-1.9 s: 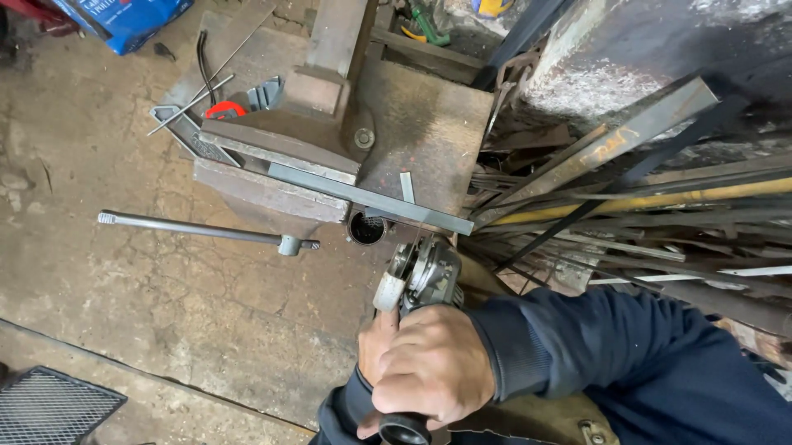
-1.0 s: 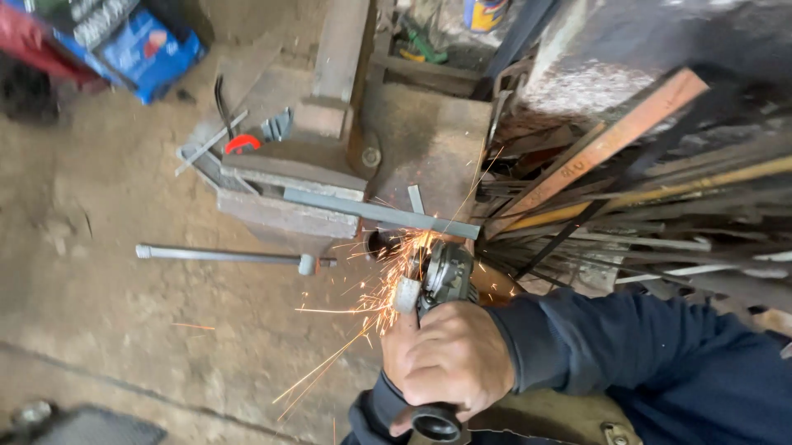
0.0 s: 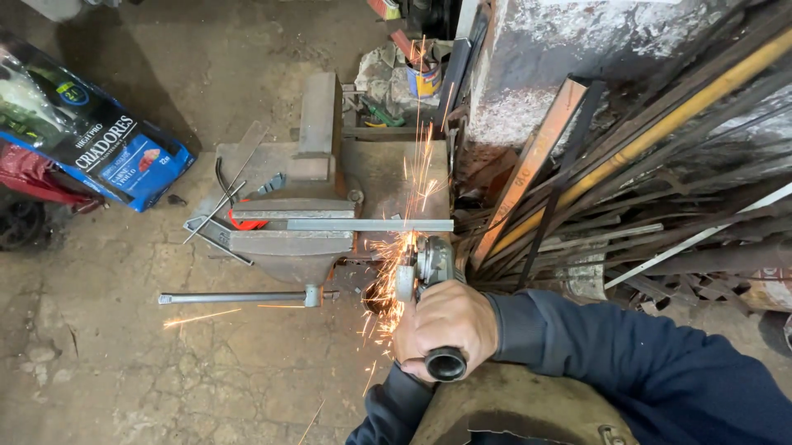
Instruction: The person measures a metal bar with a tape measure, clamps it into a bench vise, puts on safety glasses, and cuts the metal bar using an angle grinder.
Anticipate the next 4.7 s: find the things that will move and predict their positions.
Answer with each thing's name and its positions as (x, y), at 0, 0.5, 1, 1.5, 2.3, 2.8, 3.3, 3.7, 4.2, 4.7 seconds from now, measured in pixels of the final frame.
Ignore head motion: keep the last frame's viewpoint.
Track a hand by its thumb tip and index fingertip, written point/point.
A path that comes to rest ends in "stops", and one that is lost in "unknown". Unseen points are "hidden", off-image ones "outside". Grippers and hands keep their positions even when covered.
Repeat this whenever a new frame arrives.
left hand: (454, 300)/(427, 290) (544, 266)/(523, 249) (458, 332)/(452, 305) (447, 316)/(440, 307) (469, 349)/(469, 323) (437, 332)/(435, 323) (446, 327)/(441, 301) (448, 329)/(444, 310) (432, 326)/(435, 318) (453, 327)/(445, 303)
right hand: (410, 371)/(448, 347) (415, 371)/(454, 349) (417, 367)/(450, 349) (422, 365)/(458, 346) (417, 363)/(452, 343) (416, 360)/(457, 342) (421, 368)/(450, 351) (420, 362)/(453, 344) (421, 357)/(452, 344) (423, 365)/(454, 352)

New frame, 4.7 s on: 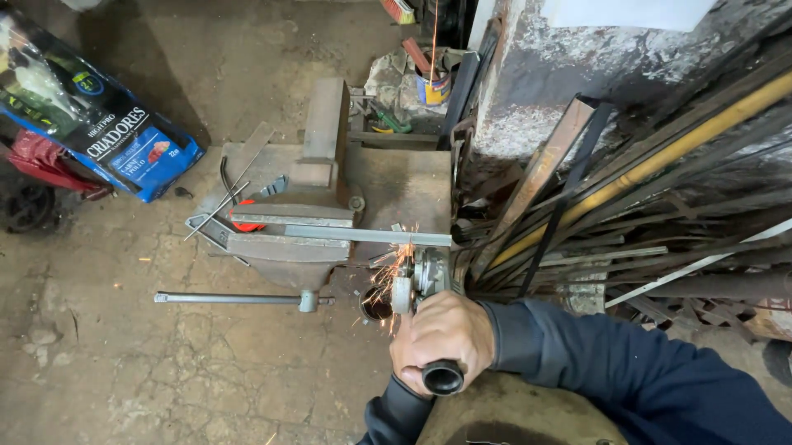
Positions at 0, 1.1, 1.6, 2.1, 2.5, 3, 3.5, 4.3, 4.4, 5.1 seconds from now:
angle grinder with orange and black body: (426, 278) (428, 275) (399, 311) (401, 324) (367, 357) (358, 412) (363, 429) (373, 442) (369, 437) (372, 413)
right hand: (413, 373)/(444, 361) (421, 353)/(446, 343) (399, 419)/(429, 397) (396, 427)/(421, 404) (385, 442)/(361, 422) outside outside outside outside outside

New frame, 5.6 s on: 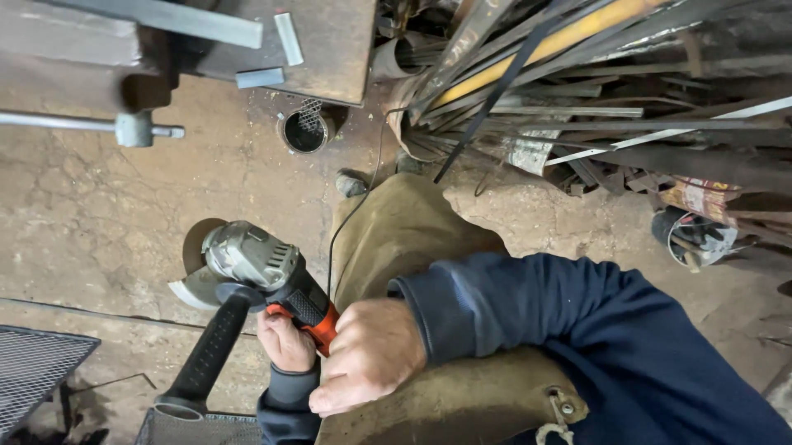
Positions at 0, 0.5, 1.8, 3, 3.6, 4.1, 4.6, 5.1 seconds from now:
angle grinder with orange and black body: (272, 277) (291, 288) (214, 336) (245, 383) (244, 377) (215, 377) (178, 375) (165, 370)
left hand: (270, 317)/(289, 304) (312, 353)/(303, 335) (267, 360)/(250, 316) (289, 397)/(281, 361) (289, 396)/(276, 357) (249, 402)/(252, 364) (210, 400)/(212, 365) (193, 392)/(200, 357)
right hand: (332, 410)/(325, 401) (343, 388)/(287, 339) (410, 365)/(413, 350) (393, 374)/(421, 345) (393, 371)/(422, 342) (350, 368)/(379, 346) (295, 370)/(322, 348) (279, 363)/(306, 340)

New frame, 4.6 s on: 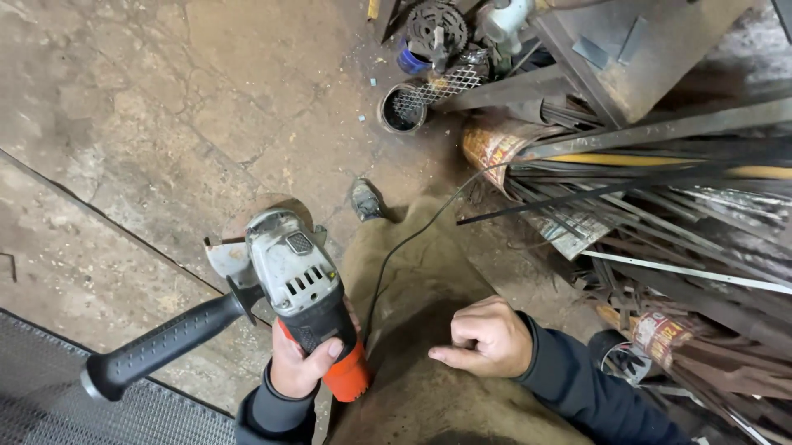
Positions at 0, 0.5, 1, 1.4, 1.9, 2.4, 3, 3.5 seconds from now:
angle grinder with orange and black body: (304, 298) (298, 287) (286, 292) (289, 289) (343, 272) (440, 275) (444, 265) (565, 262)
left hand: (338, 344)/(338, 303) (330, 327)/(332, 290) (321, 333)/(314, 296) (327, 327)/(322, 291) (376, 317)/(370, 282) (460, 330)/(460, 292) (455, 329)/(455, 294) (487, 315)/(479, 259)
right hand: (436, 355)/(478, 348) (428, 341)/(470, 334) (424, 346)/(466, 336) (424, 339)/(466, 324) (491, 346)/(534, 341) (560, 365)/(594, 366) (610, 366)/(645, 365) outside/(698, 418)

